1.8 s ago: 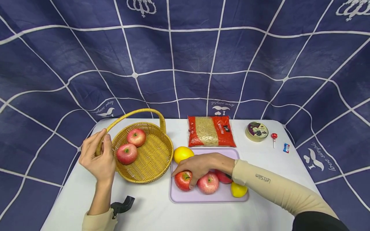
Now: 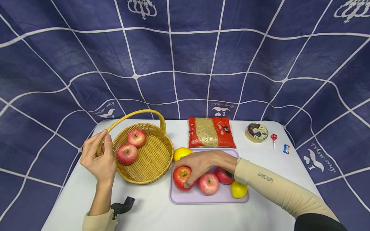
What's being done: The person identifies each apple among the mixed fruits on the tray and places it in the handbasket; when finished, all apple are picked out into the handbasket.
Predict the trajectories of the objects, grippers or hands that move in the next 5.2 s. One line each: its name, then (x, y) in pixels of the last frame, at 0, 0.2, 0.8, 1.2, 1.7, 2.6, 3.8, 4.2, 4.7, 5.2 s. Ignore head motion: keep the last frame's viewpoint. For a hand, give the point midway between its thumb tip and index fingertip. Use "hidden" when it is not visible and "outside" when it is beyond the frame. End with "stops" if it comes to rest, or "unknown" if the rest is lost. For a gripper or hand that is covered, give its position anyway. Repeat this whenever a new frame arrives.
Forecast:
bright red apple: (183, 178) (183, 177) (183, 175) (181, 174) (178, 171) (173, 166) (165, 154) (163, 152) (160, 152) (157, 149)
right hand: (177, 184) (176, 183) (175, 182) (173, 181) (171, 177) (165, 171) (157, 157) (155, 154) (153, 154) (149, 151)

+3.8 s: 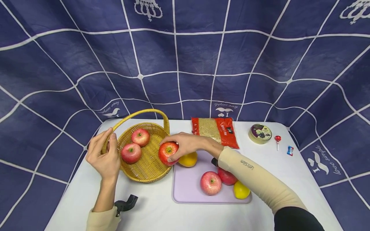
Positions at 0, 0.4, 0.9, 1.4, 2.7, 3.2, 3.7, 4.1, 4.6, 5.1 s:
bright red apple: (169, 153) (167, 151) (164, 151) (161, 148) (156, 146) stops
right hand: (161, 155) (159, 153) (156, 153) (153, 150) (149, 145) stops

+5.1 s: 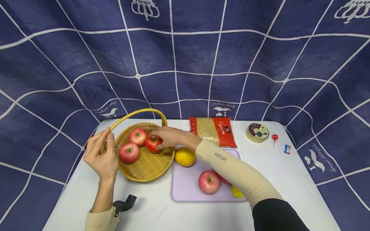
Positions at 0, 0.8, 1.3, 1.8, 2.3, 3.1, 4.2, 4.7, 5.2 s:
pinkish-red apple: (223, 179) (223, 179) (223, 179) (223, 179) (223, 179) (227, 171) (224, 168) (221, 163) (219, 160)
right hand: (148, 144) (165, 152) (186, 157) (210, 162) (222, 172) (221, 176) (218, 171) (215, 166) (212, 163)

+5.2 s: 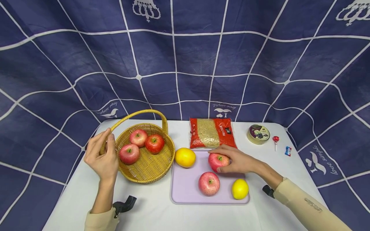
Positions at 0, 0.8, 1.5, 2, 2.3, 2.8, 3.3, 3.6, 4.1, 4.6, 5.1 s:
pinkish-red apple: (219, 162) (210, 160) (204, 157) (195, 158) (186, 158) (171, 158) (164, 158) (158, 161) (152, 166) (152, 166) (145, 167)
right hand: (212, 164) (203, 162) (196, 160) (188, 161) (178, 162) (163, 162) (155, 162) (150, 165) (143, 170) (144, 170) (138, 168)

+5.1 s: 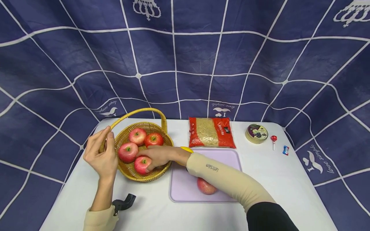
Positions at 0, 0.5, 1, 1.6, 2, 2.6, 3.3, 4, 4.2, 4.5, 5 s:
pinkish-red apple: (144, 165) (137, 168) stops
pale pink apple: (207, 186) (207, 186) (207, 186) (207, 186) (207, 186) (207, 186) (208, 182) (205, 181) (205, 181) (203, 179) (193, 175)
right hand: (137, 166) (131, 168) (133, 166) (150, 166) (172, 163) (200, 177) (203, 188) (201, 187) (200, 187) (197, 184) (188, 179)

